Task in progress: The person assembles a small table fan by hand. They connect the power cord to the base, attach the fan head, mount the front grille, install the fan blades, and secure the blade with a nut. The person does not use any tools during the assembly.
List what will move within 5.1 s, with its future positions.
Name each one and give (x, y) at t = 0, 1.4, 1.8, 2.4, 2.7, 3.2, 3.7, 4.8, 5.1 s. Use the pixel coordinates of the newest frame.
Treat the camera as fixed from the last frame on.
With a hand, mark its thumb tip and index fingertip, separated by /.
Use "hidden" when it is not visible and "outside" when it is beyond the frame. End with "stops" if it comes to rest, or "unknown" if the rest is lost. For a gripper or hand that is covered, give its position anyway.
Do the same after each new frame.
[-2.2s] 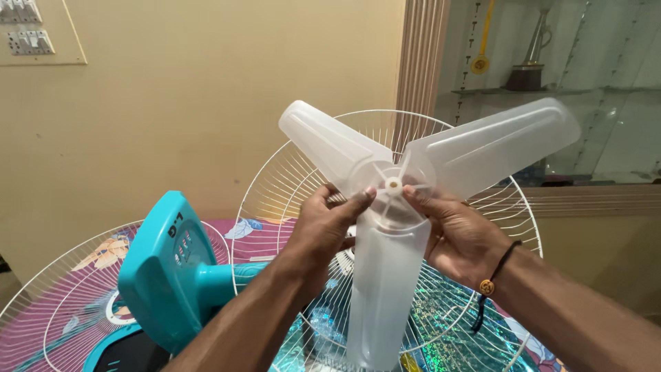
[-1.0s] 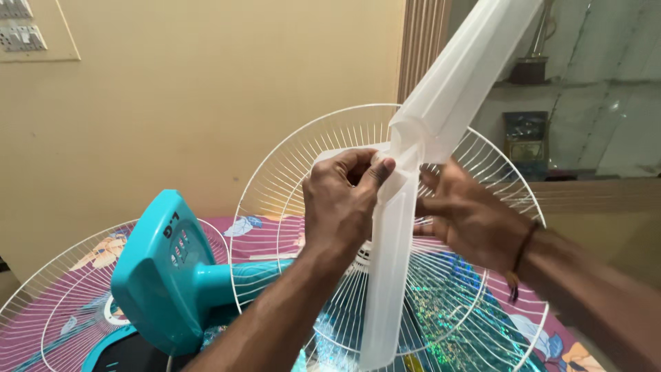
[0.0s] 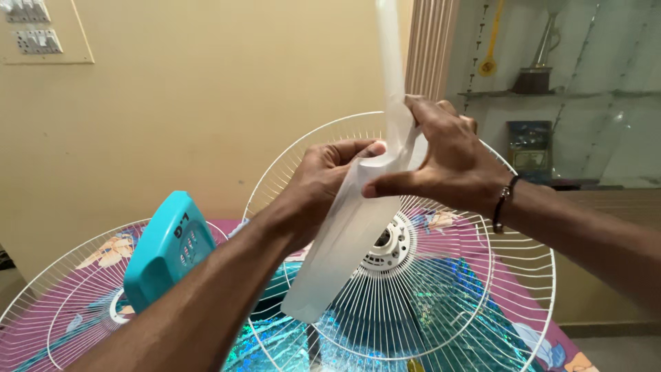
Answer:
translucent white three-blade fan propeller: (393, 160) (427, 150) (419, 149) (401, 189) (390, 212) (388, 221) (390, 223) (389, 229) (388, 232)
left hand: (379, 151)/(394, 157) (386, 239)/(371, 234) (384, 235)/(375, 237) (384, 236)/(378, 231) (372, 252)/(370, 236) (377, 244)/(361, 241) (368, 259)/(361, 242) (377, 315)/(371, 289) (371, 233)/(356, 202)
right hand: (376, 201)/(406, 107) (429, 188)/(433, 123) (419, 191)/(426, 124) (405, 239)/(407, 155) (398, 261)/(392, 177) (396, 271)/(391, 188) (398, 270)/(392, 191) (399, 275)/(396, 200) (399, 276)/(394, 203)

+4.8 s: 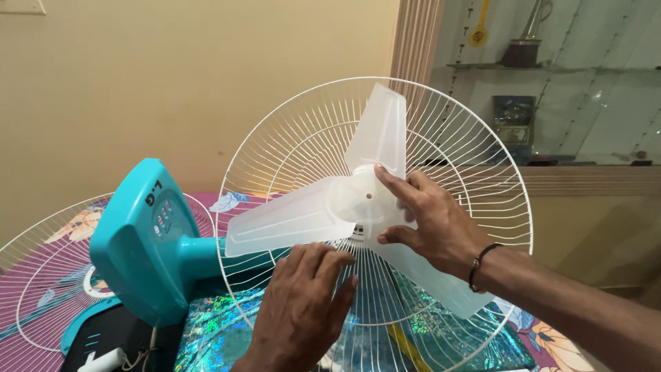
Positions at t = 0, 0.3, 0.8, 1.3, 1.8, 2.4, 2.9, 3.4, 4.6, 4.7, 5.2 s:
left hand: (354, 283)/(349, 259) (348, 202)/(333, 170) (357, 209)/(340, 180) (361, 209)/(338, 178) (374, 204)/(354, 210) (375, 205)/(352, 222) (372, 203)/(350, 223) (373, 201)/(354, 221) (367, 200)/(342, 208) (367, 196)/(346, 210) (370, 195)/(352, 210)
right hand: (377, 245)/(375, 170) (377, 246)/(374, 173) (378, 245)/(375, 179) (378, 244)/(373, 177) (380, 247)/(377, 180) (374, 247)/(381, 188) (385, 240)/(384, 181) (395, 160)/(377, 147) (449, 220)/(427, 212) (448, 216)/(428, 209) (434, 213)/(427, 205)

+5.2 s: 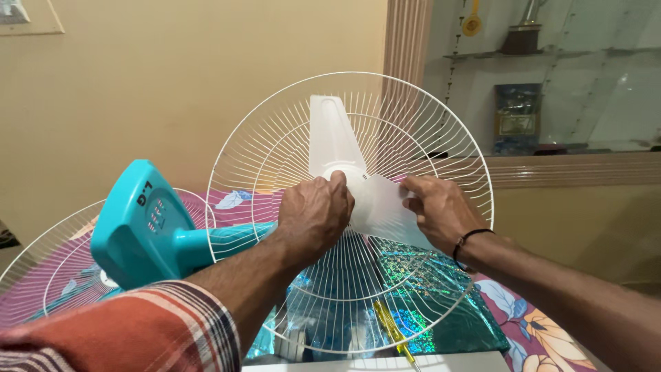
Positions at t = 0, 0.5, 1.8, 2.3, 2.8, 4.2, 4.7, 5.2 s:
white plastic blade nut: hidden hidden outside outside outside (46, 315) (120, 267) (288, 227)
left hand: (346, 187)/(331, 202) (309, 213)/(284, 215) outside outside outside outside/(53, 297) (64, 266)/(120, 263) (247, 232)/(275, 242)
right hand: (411, 202)/(405, 195) (414, 210)/(417, 175) outside/(90, 313) outside/(105, 356) outside/(93, 360) (81, 293)/(101, 272) (125, 275)/(138, 262) (294, 232)/(302, 235)

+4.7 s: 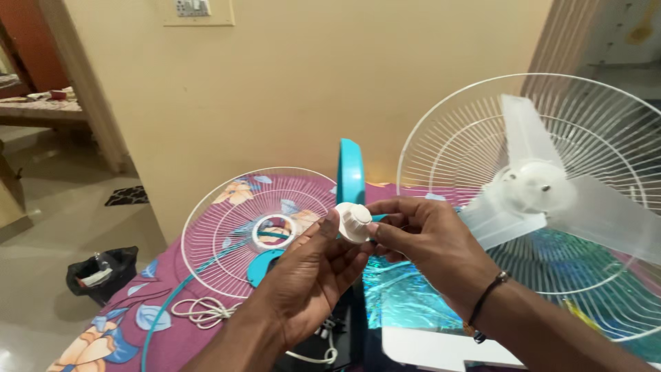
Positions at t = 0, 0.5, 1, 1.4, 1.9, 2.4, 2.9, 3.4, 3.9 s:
translucent white three-blade fan propeller: (539, 189) (539, 189) (539, 189) (539, 189) (539, 189) (539, 189) (539, 189) (539, 189) (524, 189)
white plastic blade nut: (353, 222) (497, 210) (602, 205) (599, 190) (562, 200) (522, 197) stops
left hand: (329, 212)/(354, 219) (484, 206)/(495, 221) (611, 192)/(582, 180) (614, 185)/(571, 162) (523, 197)/(508, 172) (517, 198)/(513, 170) (513, 209)/(509, 188) (531, 202)/(512, 191) (530, 207)/(512, 189)
right hand: (372, 228)/(365, 220) (518, 214)/(505, 220) (647, 202)/(600, 211) outside/(637, 199) (602, 214)/(585, 213) (548, 207)/(540, 206) (544, 204)/(540, 206) (542, 206)/(539, 208) (574, 201)/(580, 189)

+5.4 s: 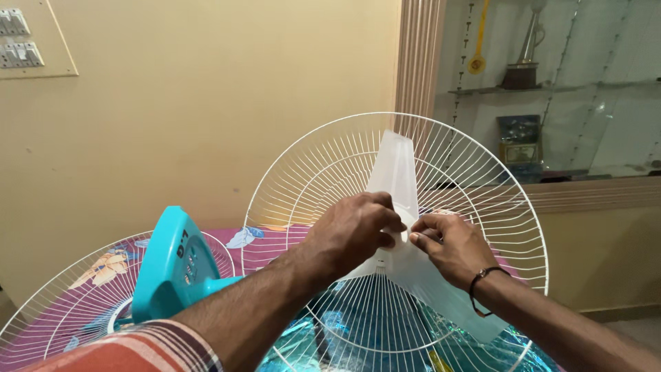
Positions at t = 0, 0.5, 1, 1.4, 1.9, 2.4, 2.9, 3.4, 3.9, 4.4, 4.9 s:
left hand: (394, 243)/(402, 233) (403, 239)/(376, 230) (399, 224)/(373, 241) (399, 223)/(372, 249) (399, 247)/(393, 222) (406, 234)/(374, 245) (402, 240)/(367, 225) (402, 241)/(429, 233) (395, 248)/(395, 229) (398, 244)/(378, 227) (397, 256)/(388, 222)
right hand: (413, 239)/(415, 238) (409, 249)/(413, 255) (409, 249)/(411, 254) (410, 249)/(412, 254) (411, 252)/(415, 256) (412, 252)/(415, 258) (411, 251)/(416, 257) (412, 252)/(416, 255) (413, 254)/(417, 262) (412, 255)/(416, 262) (410, 257)/(420, 253)

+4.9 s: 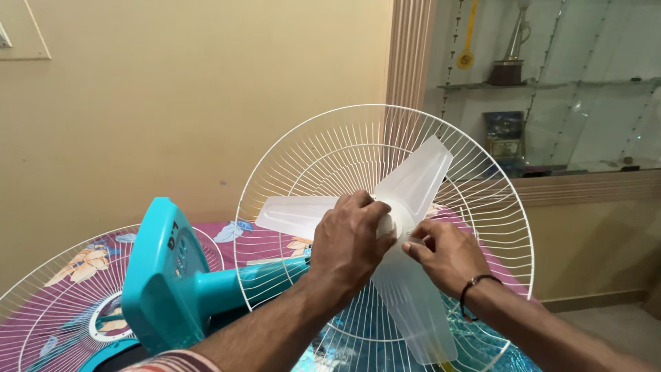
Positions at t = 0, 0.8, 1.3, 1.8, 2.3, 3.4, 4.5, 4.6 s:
left hand: (394, 242)/(385, 208) (329, 193)/(309, 161) (272, 196)/(273, 217) (293, 224)/(280, 226) (294, 233)/(277, 235) (292, 234)/(272, 236) (290, 238)/(268, 241) (291, 237)/(268, 240)
right hand: (406, 243)/(415, 239) (382, 228)/(390, 214) (386, 225)/(396, 214) (385, 224)/(394, 212) (390, 232)/(380, 219) (381, 231)/(379, 223) (376, 216)/(401, 215) (377, 219)/(399, 213)

